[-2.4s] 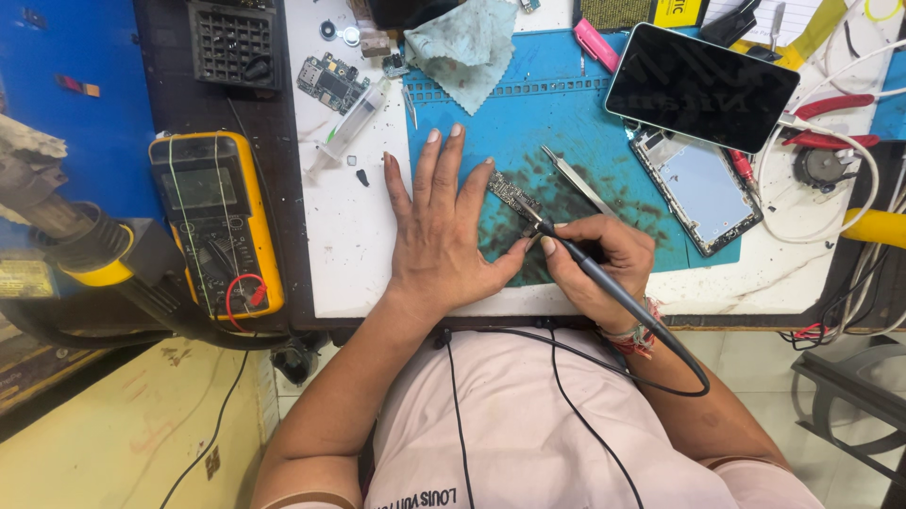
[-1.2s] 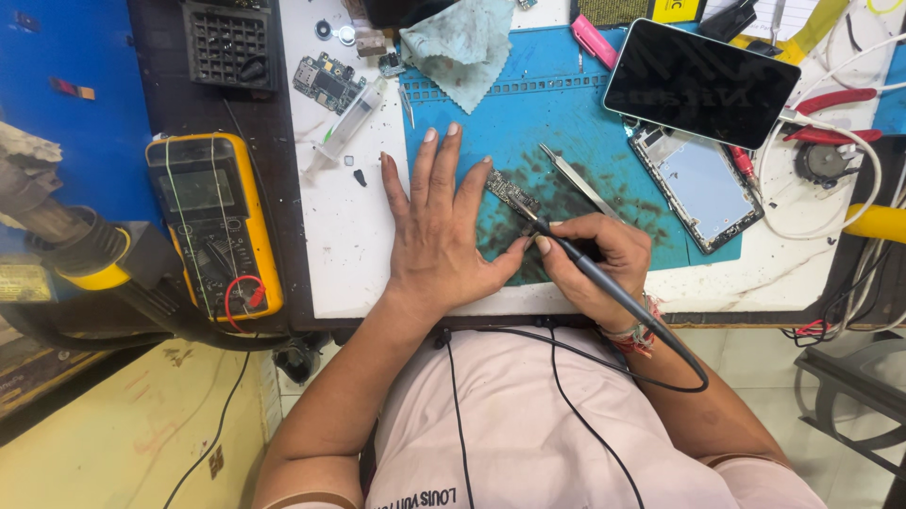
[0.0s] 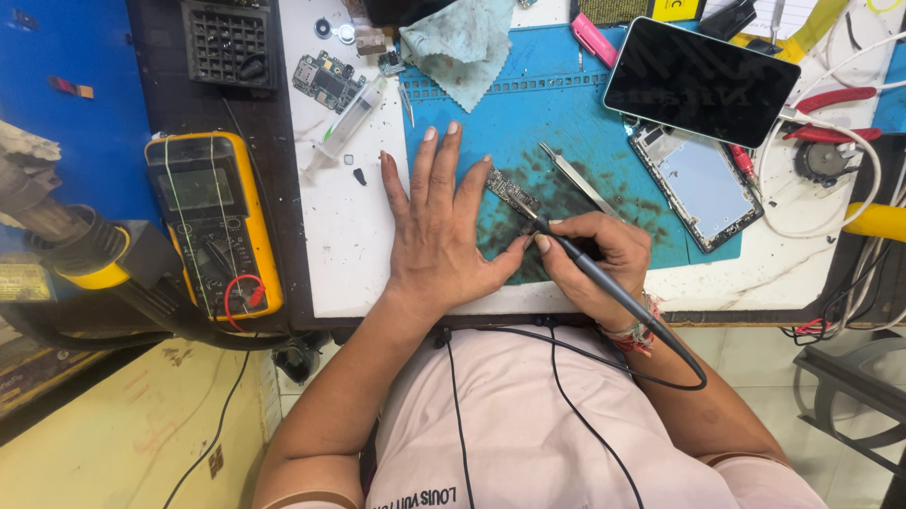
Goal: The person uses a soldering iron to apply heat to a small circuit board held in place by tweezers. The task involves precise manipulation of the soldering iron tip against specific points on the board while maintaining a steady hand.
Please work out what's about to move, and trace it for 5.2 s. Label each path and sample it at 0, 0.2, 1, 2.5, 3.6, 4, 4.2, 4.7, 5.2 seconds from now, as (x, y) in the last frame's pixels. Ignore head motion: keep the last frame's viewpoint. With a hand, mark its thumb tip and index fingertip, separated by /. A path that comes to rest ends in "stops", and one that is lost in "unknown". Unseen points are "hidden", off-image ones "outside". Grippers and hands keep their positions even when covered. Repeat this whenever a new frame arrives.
left hand: (523, 245)/(485, 165) (522, 244)/(484, 166) (495, 229)/(482, 170) (497, 229)/(478, 208) stops
right hand: (547, 234)/(558, 225) (546, 234)/(558, 224) (564, 226)/(577, 215) (540, 234)/(553, 227) stops

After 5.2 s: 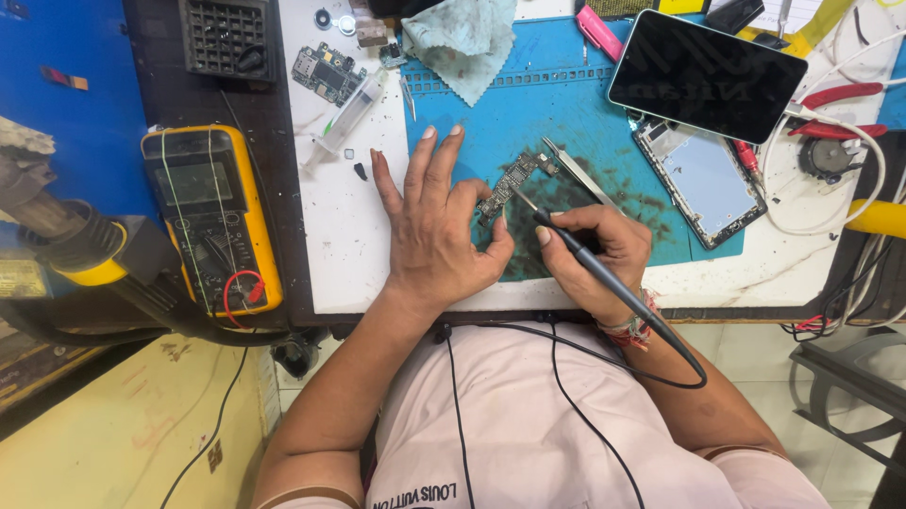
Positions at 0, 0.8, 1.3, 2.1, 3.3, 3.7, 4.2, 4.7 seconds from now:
left hand: (500, 224)/(481, 202) (499, 222)/(481, 201) (499, 222)/(481, 201) (499, 223)/(481, 202) (500, 224)/(481, 202) (500, 216)/(474, 212) (510, 232)/(486, 162) (519, 225)/(479, 159)
right hand: (544, 231)/(556, 221) (546, 231)/(558, 223) (544, 230)/(556, 223) (544, 231)/(555, 223) (543, 231)/(554, 221) (554, 222)/(569, 211) (567, 220)/(582, 208) (559, 228)/(573, 220)

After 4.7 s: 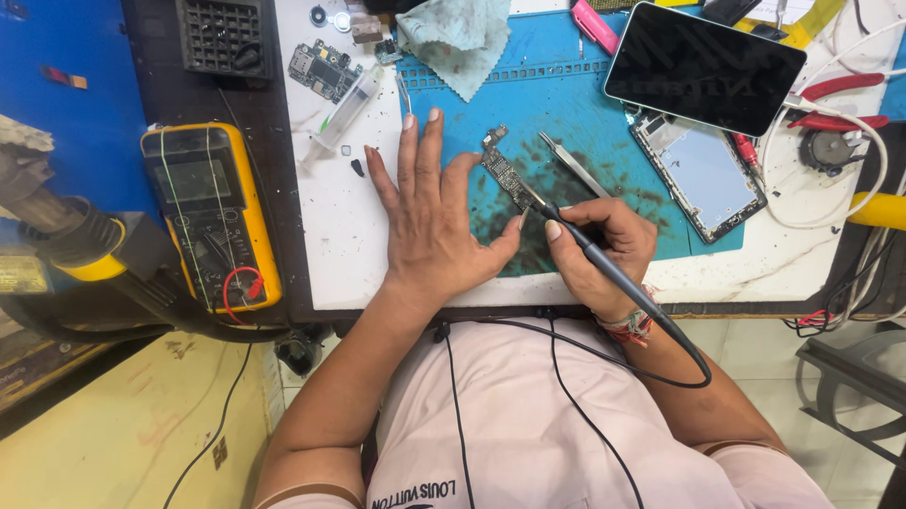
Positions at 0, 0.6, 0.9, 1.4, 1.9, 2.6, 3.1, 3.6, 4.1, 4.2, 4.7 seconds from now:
left hand: (515, 220)/(475, 154) (512, 224)/(489, 168) stops

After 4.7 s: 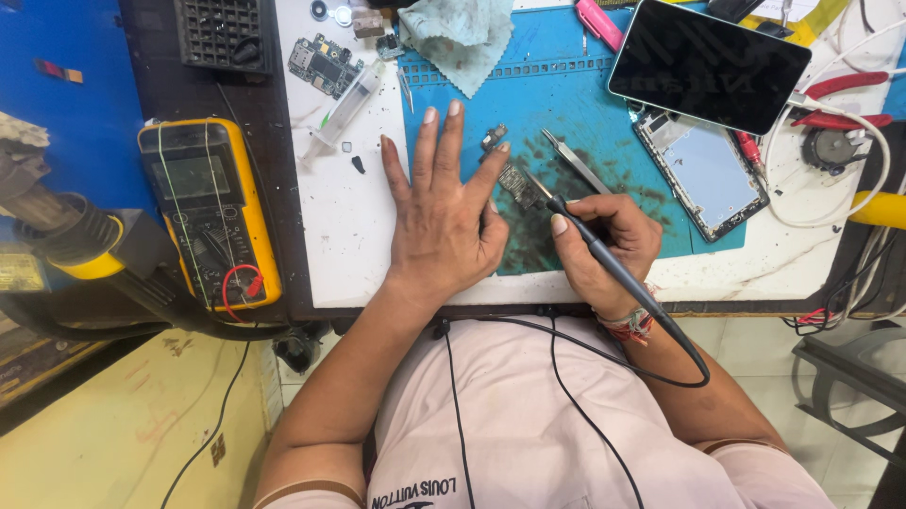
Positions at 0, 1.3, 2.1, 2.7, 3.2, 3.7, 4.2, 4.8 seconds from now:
grey soldering iron: (604, 256) (588, 260) stops
left hand: (493, 212)/(498, 153) (498, 212)/(477, 193) stops
right hand: (560, 217)/(575, 206) (544, 223)/(556, 215) stops

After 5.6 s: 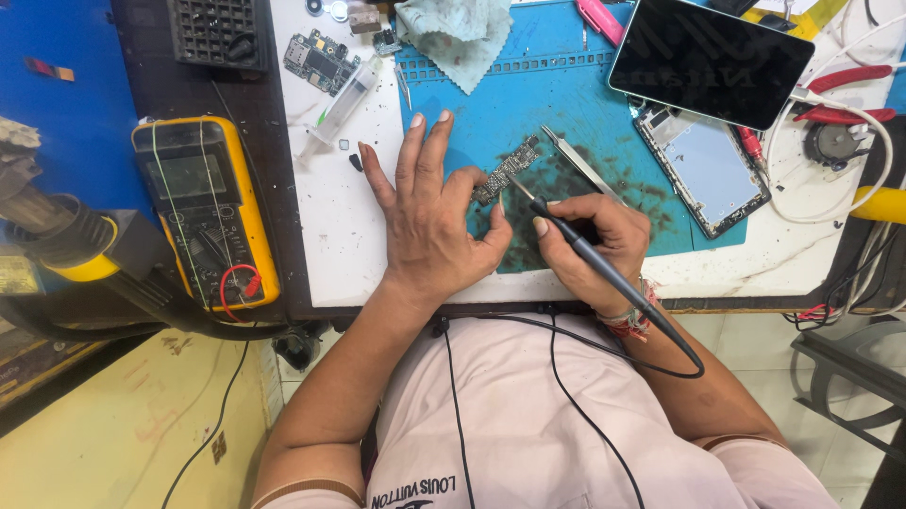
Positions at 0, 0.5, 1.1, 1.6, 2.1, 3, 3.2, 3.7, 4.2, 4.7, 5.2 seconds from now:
grey soldering iron: (587, 254) (589, 258) (589, 258) (590, 256) (588, 255) (601, 251) (604, 249) (612, 246) (600, 251) (599, 257) (596, 257)
small narrow circuit board: (505, 171) (505, 171) (506, 171) (506, 172) (506, 172) (506, 175) (512, 178) (524, 181) (505, 176) stops
left hand: (497, 209)/(477, 189) (497, 209)/(478, 189) (498, 209)/(478, 189) (497, 209)/(478, 189) (497, 209)/(478, 190) (502, 210)/(477, 201) (495, 228)/(489, 213) (522, 230)/(502, 162) (532, 231)/(464, 129) (524, 228)/(475, 140) (522, 228)/(476, 144)
right hand: (542, 219)/(554, 209) (543, 222)/(556, 211) (545, 222)/(556, 212) (544, 222)/(556, 213) (542, 222)/(553, 211) (561, 215)/(574, 202) (565, 212)/(580, 199) (574, 207)/(589, 191) (560, 217)/(573, 202) (553, 220)/(566, 213) (550, 220)/(563, 214)

